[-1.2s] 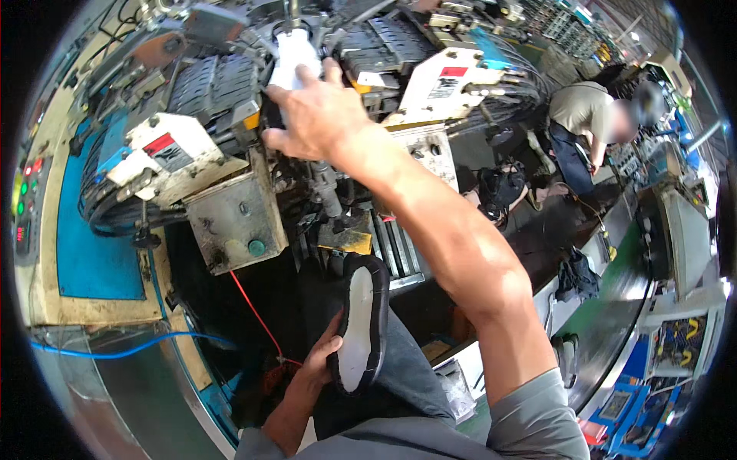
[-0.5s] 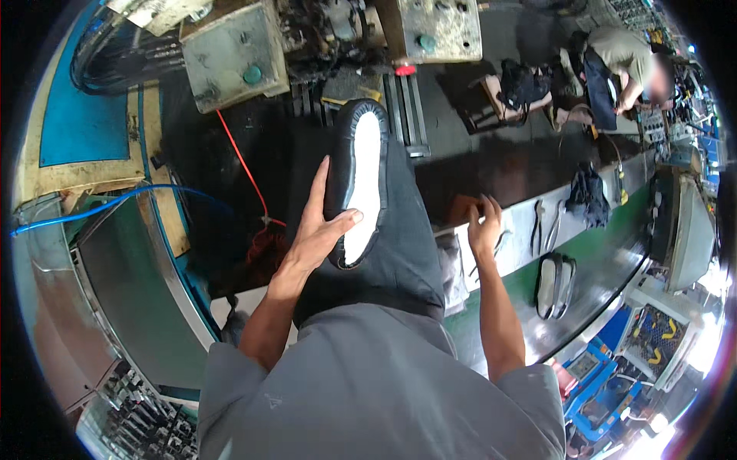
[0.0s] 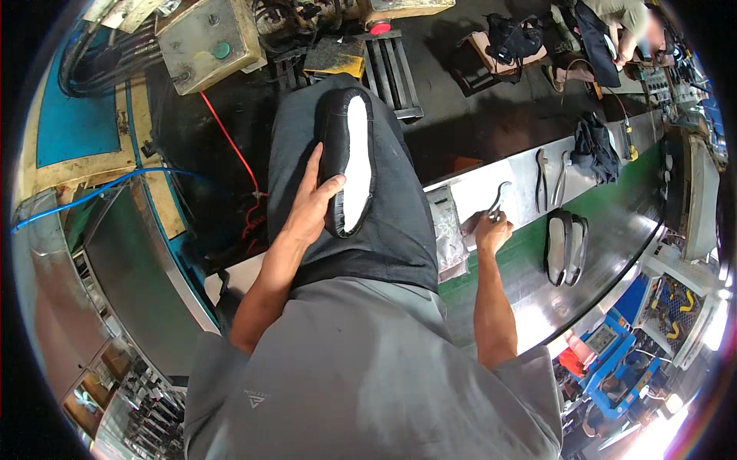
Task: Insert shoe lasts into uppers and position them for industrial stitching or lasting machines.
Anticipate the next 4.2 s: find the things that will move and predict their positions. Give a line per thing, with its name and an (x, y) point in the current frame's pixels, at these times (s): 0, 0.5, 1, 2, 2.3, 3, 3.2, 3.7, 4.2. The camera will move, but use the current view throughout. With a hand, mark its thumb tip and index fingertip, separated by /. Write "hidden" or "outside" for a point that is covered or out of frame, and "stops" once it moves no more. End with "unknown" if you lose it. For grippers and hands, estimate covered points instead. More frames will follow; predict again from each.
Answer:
black lasted shoe with white insole: (350, 162) (346, 167) (345, 167) (382, 183) (380, 183) (377, 188) (373, 181) (246, 187) (145, 251)
metal lasting pliers: (497, 207) (474, 163) (449, 150) (425, 173) (414, 172) (433, 162) (435, 147) (422, 144) (413, 154)
left hand: (342, 178)/(326, 146) (335, 181)/(330, 154) (351, 201)/(324, 156) (389, 179)/(381, 126) (387, 181)/(376, 126) (390, 172)/(374, 147) (369, 204)/(362, 166) (242, 202)/(256, 187) (157, 272)/(137, 260)
right hand: (483, 214)/(501, 212) (451, 183)/(454, 171) (420, 176)/(422, 165) (441, 197)/(440, 168) (425, 191)/(430, 186) (418, 184)/(428, 186) (419, 175)/(427, 188) (424, 156)/(422, 172) (414, 161)/(410, 176)

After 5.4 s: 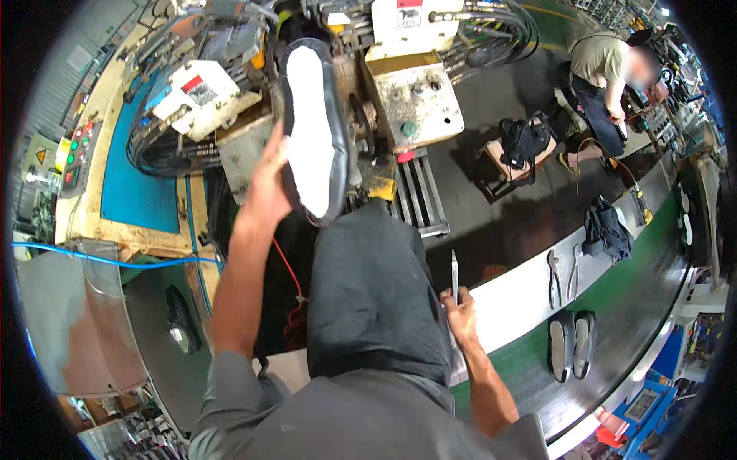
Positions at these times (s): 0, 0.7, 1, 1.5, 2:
black lasted shoe with white insole: (313, 129) (374, 283) (375, 283) (379, 282) (355, 285)
metal lasting pliers: (455, 284) (411, 280) (412, 260) (405, 294) (436, 273)
left hand: (285, 140)/(302, 114) (374, 305)/(355, 270) (374, 306)/(353, 272) (386, 319)/(353, 275) (339, 319)/(327, 282)
right hand: (444, 293)/(447, 297) (422, 295)/(425, 284) (415, 274)/(423, 264) (425, 311)/(426, 303) (443, 297)/(438, 286)

